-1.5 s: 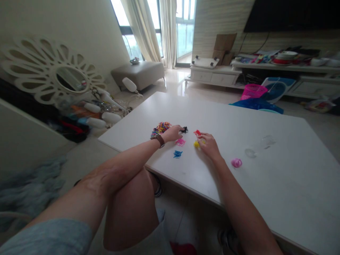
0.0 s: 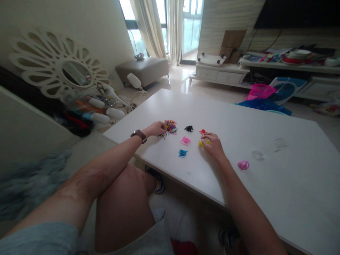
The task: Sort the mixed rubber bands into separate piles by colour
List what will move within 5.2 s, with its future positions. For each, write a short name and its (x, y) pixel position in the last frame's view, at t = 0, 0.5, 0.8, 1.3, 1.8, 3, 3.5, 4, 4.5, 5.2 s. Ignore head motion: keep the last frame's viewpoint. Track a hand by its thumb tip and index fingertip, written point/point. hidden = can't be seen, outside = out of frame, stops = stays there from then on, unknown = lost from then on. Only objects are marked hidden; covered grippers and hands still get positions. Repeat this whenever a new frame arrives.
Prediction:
black rubber band: hidden hidden (173, 136) (174, 135) (175, 137) (188, 136) (191, 136) (188, 127) hidden hidden
left hand: (166, 132)/(164, 133) (175, 135)/(173, 135) (173, 135)/(173, 134) (172, 136)/(172, 137) (174, 136)/(174, 134) (188, 139)/(188, 137) (190, 136)/(191, 137) (186, 128)/(188, 128) (181, 128)/(183, 127) (169, 132)/(169, 131)
right hand: (203, 139)/(200, 140) (202, 140)/(200, 140) (202, 140)/(200, 140) (201, 140)/(199, 140) (201, 140)/(199, 140) (191, 145)/(188, 143) (194, 144)/(191, 140) (196, 142)/(193, 141) stops

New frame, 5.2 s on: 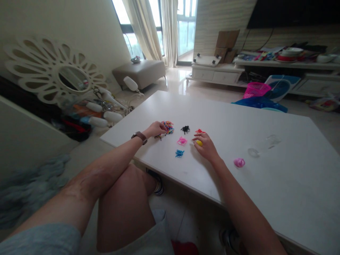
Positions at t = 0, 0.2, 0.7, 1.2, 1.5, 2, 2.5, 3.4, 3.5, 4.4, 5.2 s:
blue rubber band: hidden hidden hidden hidden hidden hidden hidden hidden hidden (183, 140) (183, 147)
left hand: (166, 133)/(167, 133) (167, 135)/(168, 133) (165, 135)/(166, 135) (167, 135)/(169, 136) (167, 134)/(167, 135) (167, 133)/(168, 131) (168, 133)/(168, 133) (166, 133)/(167, 132) (166, 133)/(167, 132) (182, 140)/(182, 138) (180, 140)/(179, 138)
right hand: (194, 142)/(192, 142) (194, 142)/(192, 142) (194, 142)/(192, 143) (194, 143)/(192, 143) (194, 142)/(192, 143) (194, 143)/(191, 144) (194, 143)/(191, 144) (193, 143)/(191, 144) (193, 143)/(191, 144) (186, 146)/(182, 142) (186, 149)/(183, 148)

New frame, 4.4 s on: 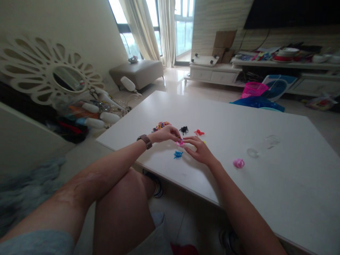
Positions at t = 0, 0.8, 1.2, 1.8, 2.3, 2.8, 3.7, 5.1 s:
blue rubber band: (181, 141) (182, 148) (179, 152) hidden hidden hidden hidden hidden
red rubber band: hidden hidden hidden (183, 141) (197, 135) hidden hidden hidden
left hand: (181, 141)/(181, 139) (179, 141)/(178, 138) (179, 141)/(178, 139) (182, 142)/(182, 140) (183, 141)/(182, 139) (184, 141)/(183, 140) (183, 141)/(182, 140) (181, 132)/(183, 127)
right hand: (185, 147)/(180, 143) (184, 150)/(181, 149) (181, 156)/(179, 157) (184, 148)/(180, 146) (198, 138)/(198, 136) (194, 139)/(192, 134) (185, 145)/(182, 140) (192, 141)/(189, 140)

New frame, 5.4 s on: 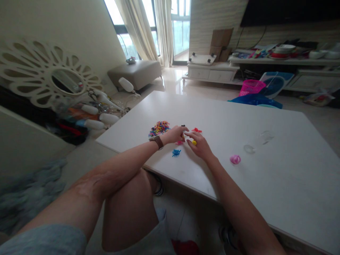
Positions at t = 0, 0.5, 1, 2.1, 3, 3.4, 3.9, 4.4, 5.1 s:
left hand: (184, 140)/(189, 134) (185, 138)/(191, 132) (185, 136)/(191, 130) (173, 134)/(177, 134) (160, 126)/(160, 126) (154, 131)/(154, 130) (153, 136)/(152, 135) (154, 133)/(151, 134) (156, 131)/(152, 131)
right hand: (188, 140)/(184, 135) (187, 140)/(182, 136) (187, 140)/(182, 137) (203, 136)/(202, 137) (197, 138)/(197, 142) (199, 136)/(198, 138) stops

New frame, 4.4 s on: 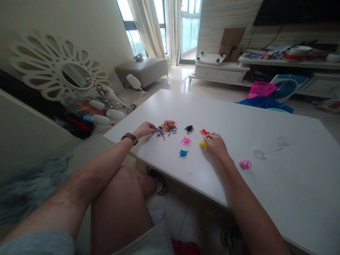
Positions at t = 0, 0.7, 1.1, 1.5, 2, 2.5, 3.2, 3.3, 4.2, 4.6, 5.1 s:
left hand: (160, 132)/(157, 132) (162, 129)/(158, 130) (163, 129)/(160, 127) (164, 127)/(161, 128) (161, 128)/(158, 128) (160, 135)/(157, 134) (162, 133)/(160, 133) (163, 134)/(160, 134) (166, 134)/(163, 134) (179, 139)/(178, 138) (187, 142)/(186, 141)
right hand: (205, 137)/(204, 139) (204, 138)/(203, 140) (203, 138)/(202, 140) (202, 140)/(201, 141) (202, 141)/(201, 142) (202, 141)/(200, 142) (202, 141)/(200, 142) (202, 141)/(200, 143) (202, 140)/(200, 141) (193, 145)/(190, 144) (190, 147)/(186, 143)

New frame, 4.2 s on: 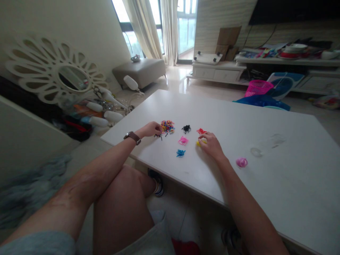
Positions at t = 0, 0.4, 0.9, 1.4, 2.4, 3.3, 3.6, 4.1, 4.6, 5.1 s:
red rubber band: hidden hidden (185, 139) (202, 136) hidden hidden hidden hidden hidden hidden
blue rubber band: hidden hidden hidden hidden hidden (185, 142) (184, 144) (184, 145) (185, 146) (184, 154)
left hand: (164, 134)/(161, 135) (177, 139)/(175, 138) (185, 142)/(183, 140) (182, 140)/(181, 141) (182, 140)/(182, 137) (187, 144)/(186, 141) (186, 144)/(185, 140) (185, 144)/(186, 142) (185, 142)/(185, 140) (183, 139)/(183, 140)
right hand: (200, 139)/(198, 140) (190, 144)/(188, 144) (188, 146)/(183, 143) (204, 139)/(201, 139) (201, 141)/(200, 140) (188, 148)/(184, 145) (188, 149)/(184, 147) (188, 150)/(183, 147) (189, 150)/(184, 148) (187, 157)/(185, 158)

